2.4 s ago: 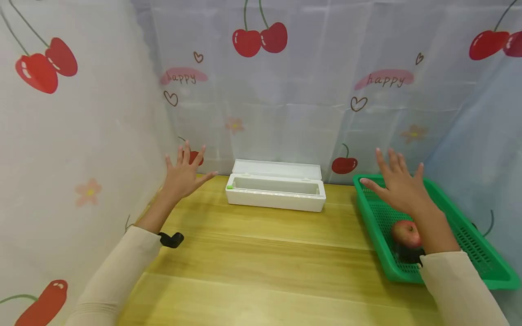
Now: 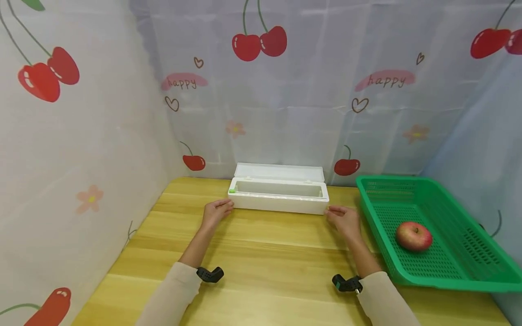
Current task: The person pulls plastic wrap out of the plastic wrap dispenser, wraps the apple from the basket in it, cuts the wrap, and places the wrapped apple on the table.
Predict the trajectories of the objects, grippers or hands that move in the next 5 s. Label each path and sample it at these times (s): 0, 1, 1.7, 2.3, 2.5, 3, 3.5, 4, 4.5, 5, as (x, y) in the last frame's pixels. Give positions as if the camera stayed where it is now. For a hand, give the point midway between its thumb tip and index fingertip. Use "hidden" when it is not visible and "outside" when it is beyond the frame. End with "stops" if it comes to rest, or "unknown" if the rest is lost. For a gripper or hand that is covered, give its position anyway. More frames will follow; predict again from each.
left hand: (233, 202) (242, 204) (242, 204) (241, 204) (240, 204) (239, 205) (237, 208) (235, 209) (234, 212) (232, 213)

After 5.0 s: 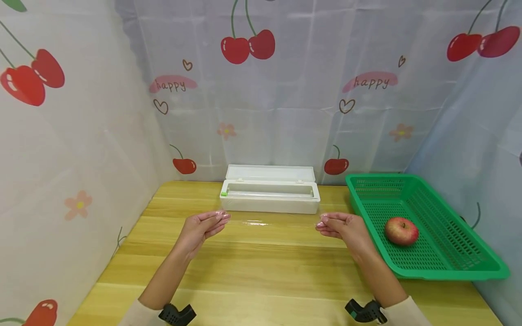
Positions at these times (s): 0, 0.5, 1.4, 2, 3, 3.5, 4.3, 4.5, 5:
clear plastic wrap sheet: (272, 212) (272, 213) (272, 216) (273, 220) (273, 234) (271, 241) (272, 247) stops
left hand: (225, 215) (222, 217) (219, 222) (217, 228) (219, 254) (219, 266) (223, 280) (223, 281) (223, 275)
right hand: (323, 217) (325, 219) (332, 224) (337, 228) (338, 256) (332, 271) (328, 280) stops

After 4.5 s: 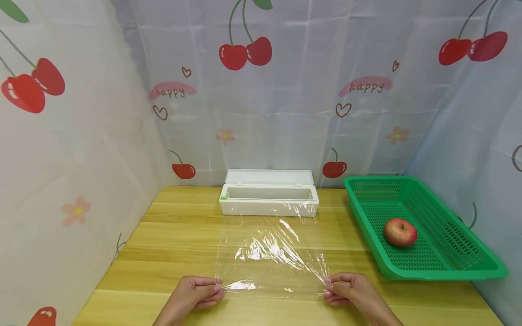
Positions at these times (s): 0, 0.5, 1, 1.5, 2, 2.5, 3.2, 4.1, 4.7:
left hand: (224, 285) (223, 279) (218, 280) (224, 264) (227, 263) (227, 267) stops
right hand: (328, 285) (325, 283) (327, 286) (335, 279) (361, 242) (392, 217) (414, 209) (411, 221) (404, 230)

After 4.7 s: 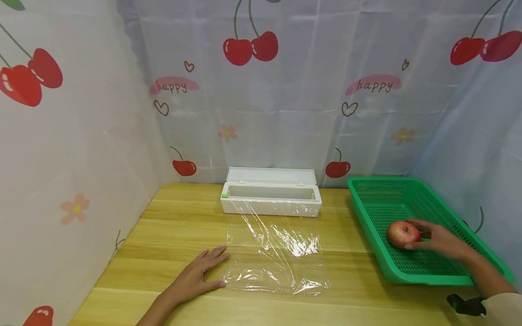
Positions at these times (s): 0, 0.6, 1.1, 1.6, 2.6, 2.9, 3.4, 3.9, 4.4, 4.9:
red apple: (404, 235) (404, 236) (408, 228) (413, 219) (393, 216) (376, 219) (361, 222) (348, 225) (334, 228) (318, 229)
right hand: (408, 232) (410, 234) (415, 225) (421, 218) (398, 215) (380, 217) (365, 220) (352, 224) (337, 227) (321, 227)

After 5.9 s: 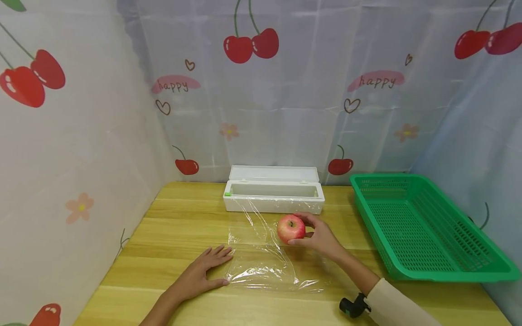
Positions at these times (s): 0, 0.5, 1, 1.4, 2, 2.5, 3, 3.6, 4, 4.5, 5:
red apple: (291, 230) (285, 229) (280, 229) stops
right hand: (293, 228) (288, 227) (282, 227) (282, 229) (281, 230) (289, 225) (308, 241) (320, 265) (320, 271) (323, 275) (323, 276)

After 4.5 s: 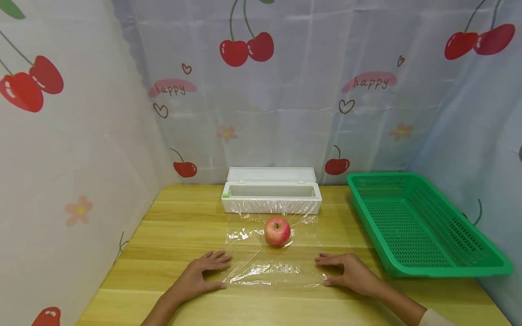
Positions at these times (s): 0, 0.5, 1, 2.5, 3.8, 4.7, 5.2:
clear plastic wrap sheet: (273, 248) (273, 247) (273, 244) (273, 227) stops
left hand: (231, 276) (232, 274) (232, 268) (233, 229) (234, 220) (233, 222) (228, 214)
right hand: (321, 273) (322, 275) (322, 270) (323, 230) (316, 220) stops

